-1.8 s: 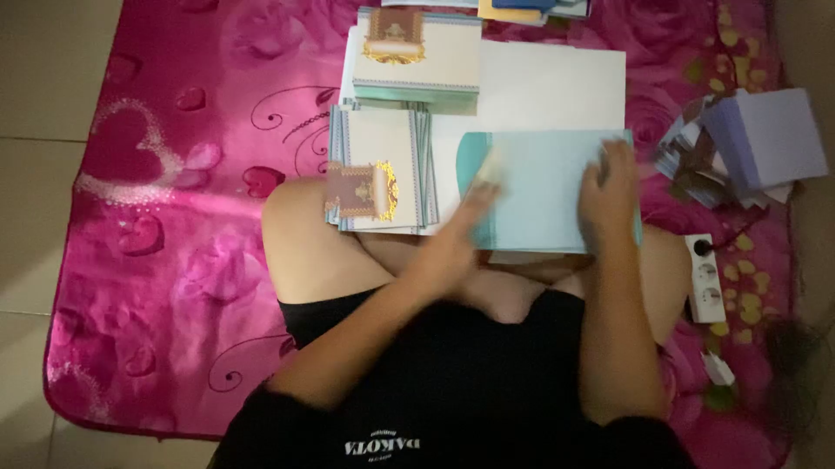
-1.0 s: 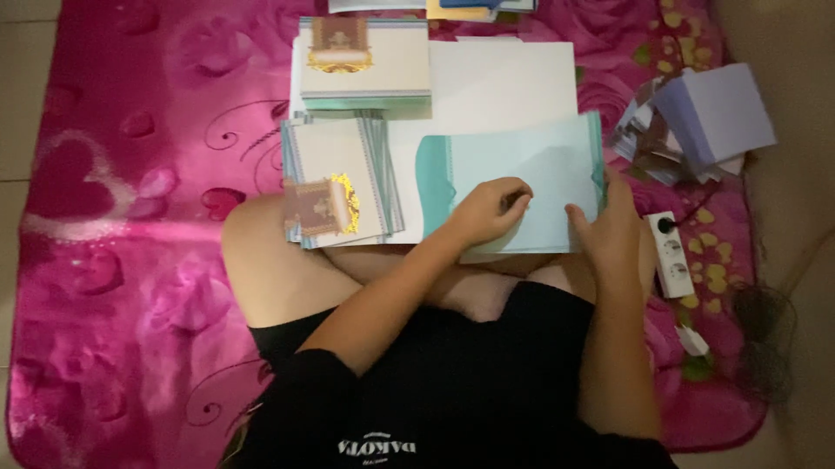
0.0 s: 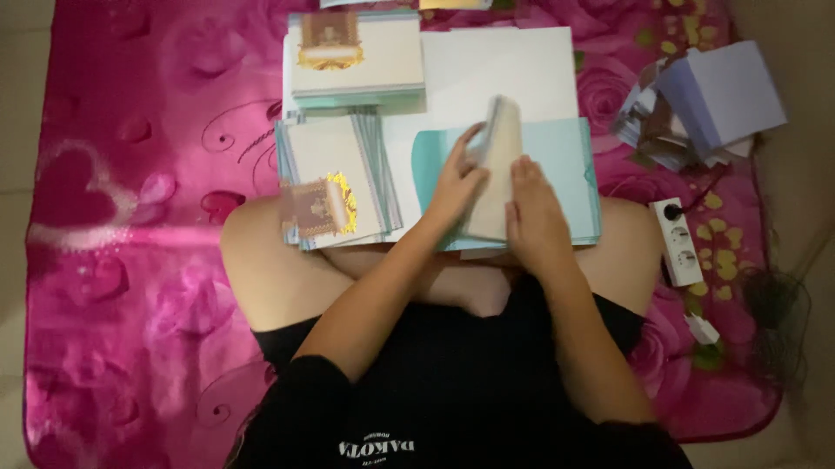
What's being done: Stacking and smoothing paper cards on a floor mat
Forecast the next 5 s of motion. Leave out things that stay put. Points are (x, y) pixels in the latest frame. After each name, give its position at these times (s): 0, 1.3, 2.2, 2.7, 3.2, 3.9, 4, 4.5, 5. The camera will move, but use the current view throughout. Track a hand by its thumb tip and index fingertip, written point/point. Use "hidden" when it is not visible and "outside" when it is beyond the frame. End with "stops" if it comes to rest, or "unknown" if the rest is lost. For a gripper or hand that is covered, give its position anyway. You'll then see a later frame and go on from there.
cream and teal card with gold emblem: (489, 180) (473, 185) stops
left hand: (485, 175)/(480, 122) (491, 172)/(488, 134) (495, 172)/(491, 133) (494, 174)/(491, 136) (494, 147)/(497, 119) (493, 167)/(493, 132) (492, 166)/(492, 131) (493, 167)/(490, 132) (496, 158)/(489, 124)
right hand: (511, 205)/(517, 163) (511, 181)/(498, 148) (513, 174)/(514, 141) (514, 202)/(513, 168) (511, 208)/(510, 175) (514, 190)/(501, 155) (510, 164)/(498, 130) (513, 195)/(502, 162) (518, 220)/(515, 187)

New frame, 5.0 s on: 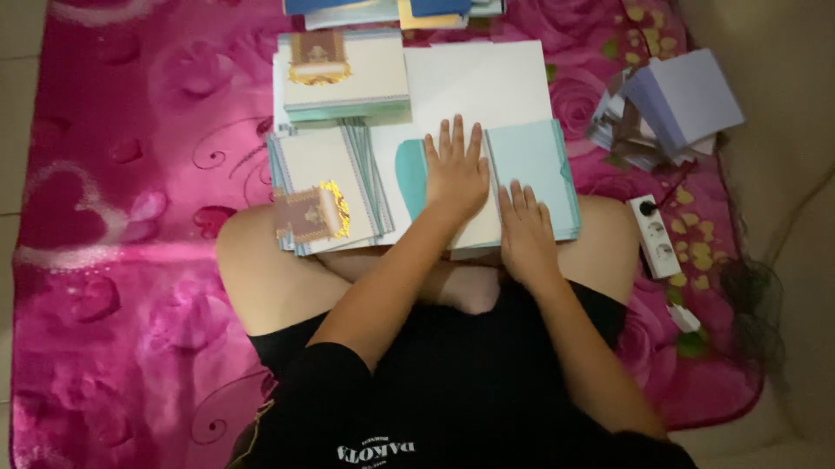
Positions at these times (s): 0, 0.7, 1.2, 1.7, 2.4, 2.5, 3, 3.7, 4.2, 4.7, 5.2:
cream and teal card with gold emblem: (459, 190) (455, 186) (461, 186) (459, 192) (460, 196) (459, 192) (459, 191) (461, 187) (466, 192) (477, 179) (484, 185)
left hand: (483, 160)/(475, 128) (480, 155)/(475, 122) (483, 149)/(480, 117) (486, 160)/(485, 128) (487, 168)/(485, 137) (490, 176)/(490, 144) (481, 171)/(476, 134) (491, 173)/(490, 140) (470, 184)/(471, 143) (515, 214)/(538, 175) (442, 169)/(422, 129)
right hand: (507, 221)/(502, 188) (503, 196)/(489, 162) (510, 232)/(500, 194) (507, 226)/(499, 190) (506, 220)/(501, 187) (504, 195)/(501, 162) (506, 217)/(493, 179) (502, 194)/(499, 156) (507, 245)/(508, 227) (524, 228)/(523, 220) (515, 199)/(527, 173)

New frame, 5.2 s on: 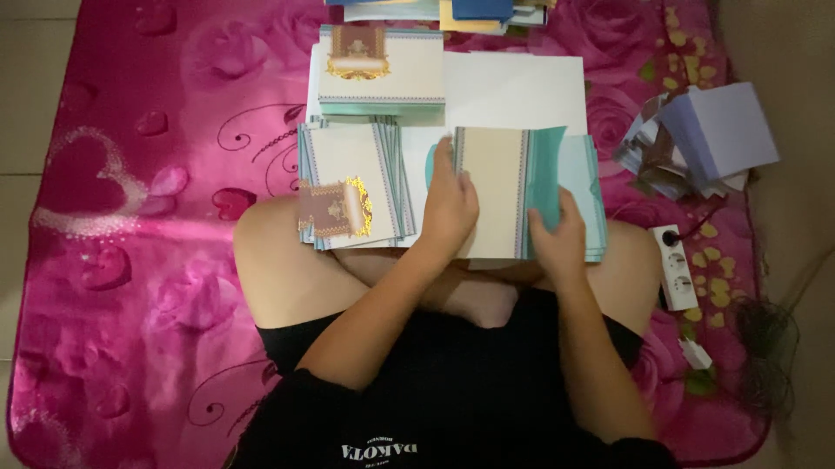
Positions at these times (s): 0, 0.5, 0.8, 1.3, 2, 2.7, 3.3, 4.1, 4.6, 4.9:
cream and teal card with gold emblem: (502, 193) (475, 200) (474, 203) (477, 200) (473, 203) (481, 207) (487, 206) (472, 203) stops
left hand: (463, 173)/(446, 133) (500, 197)/(502, 161) (495, 194)/(496, 157) (505, 196)/(508, 159) (502, 191)/(505, 156) (493, 203)/(494, 175) (503, 200)/(513, 183) (491, 199)/(493, 160) (489, 199)/(491, 159) (487, 196)/(484, 156)
right hand: (531, 211)/(546, 185) (515, 241)/(502, 206) (512, 200)/(502, 161) (518, 184)/(511, 146) (515, 201)/(512, 161) (520, 224)/(514, 185) (536, 232)/(544, 193) (510, 212)/(500, 177) (502, 192)/(498, 155) (512, 227)/(500, 193)

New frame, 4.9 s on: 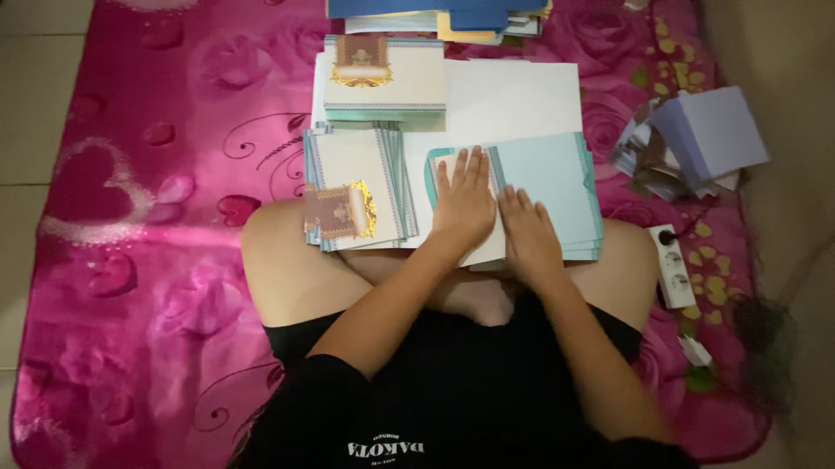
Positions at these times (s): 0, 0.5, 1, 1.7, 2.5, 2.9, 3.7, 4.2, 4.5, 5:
cream and teal card with gold emblem: (471, 206) (473, 210) (474, 207) (479, 203) (470, 209) (468, 211) (469, 206) (475, 206) (462, 224) (333, 187)
left hand: (487, 197)/(484, 158) (499, 177)/(496, 147) (498, 206)/(498, 171) (506, 171)/(504, 141) (499, 204)/(499, 172) (494, 182)/(492, 150) (496, 211)/(497, 176) (518, 249)/(515, 212) (471, 284)/(503, 232) (321, 218)/(306, 175)
right hand: (512, 227)/(500, 194) (508, 208)/(506, 176) (509, 204)/(504, 166) (517, 216)/(514, 181) (505, 214)/(506, 181) (511, 234)/(508, 200) (501, 178)/(497, 148) (534, 199)/(538, 171) (544, 206)/(568, 182) (586, 210)/(606, 202)

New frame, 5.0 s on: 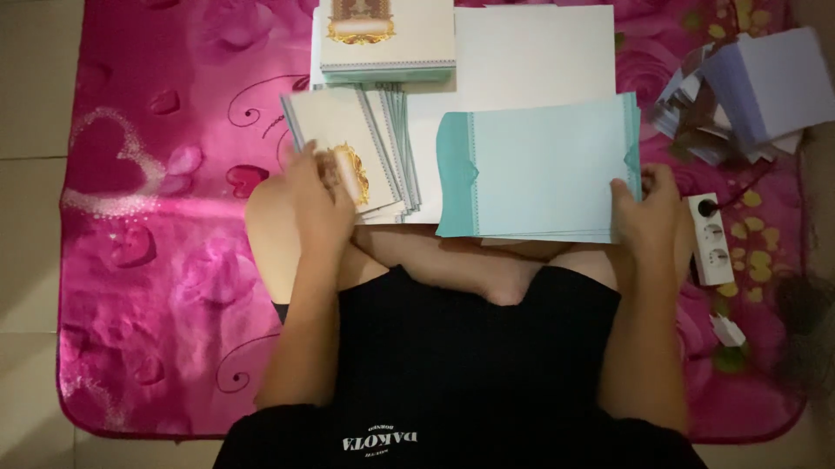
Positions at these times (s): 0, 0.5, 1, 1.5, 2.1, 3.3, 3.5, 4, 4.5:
cream and teal card with gold emblem: (538, 172) (538, 174) (544, 175) (530, 177) (504, 171) (499, 184) (493, 187) (488, 196) (490, 194)
left hand: (329, 185)/(312, 139) (540, 192)/(557, 159) (529, 176)/(535, 172) (539, 185)/(534, 146) (492, 141)/(478, 88) (526, 165)/(541, 135) (524, 165)/(540, 133) (526, 167)/(533, 128) (529, 169)/(534, 127)
right hand: (616, 178)/(640, 170) (621, 188)/(633, 177) (541, 233)/(530, 185) (691, 200)/(690, 163) (532, 190)/(531, 152) (536, 196)/(530, 154) (543, 211)/(537, 171) (547, 191)/(551, 154) (548, 160)/(550, 120)

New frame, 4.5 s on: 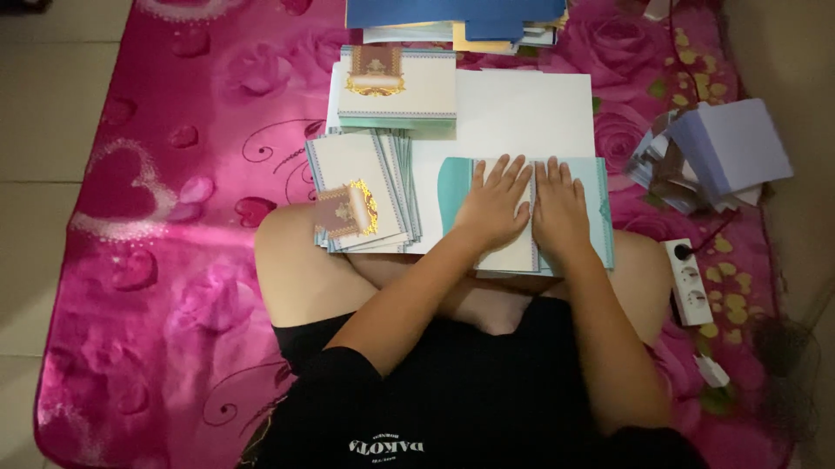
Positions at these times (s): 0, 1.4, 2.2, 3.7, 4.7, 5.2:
left hand: (525, 205)/(528, 169) (525, 188)/(533, 163) (524, 193)/(529, 162) (524, 194)/(528, 160) (529, 184)/(532, 159) (529, 182)/(534, 155)
right hand: (541, 198)/(540, 164) (541, 249)/(540, 215) (543, 224)/(536, 189) (542, 188)/(540, 151) (540, 236)/(538, 201) (543, 246)/(541, 211)

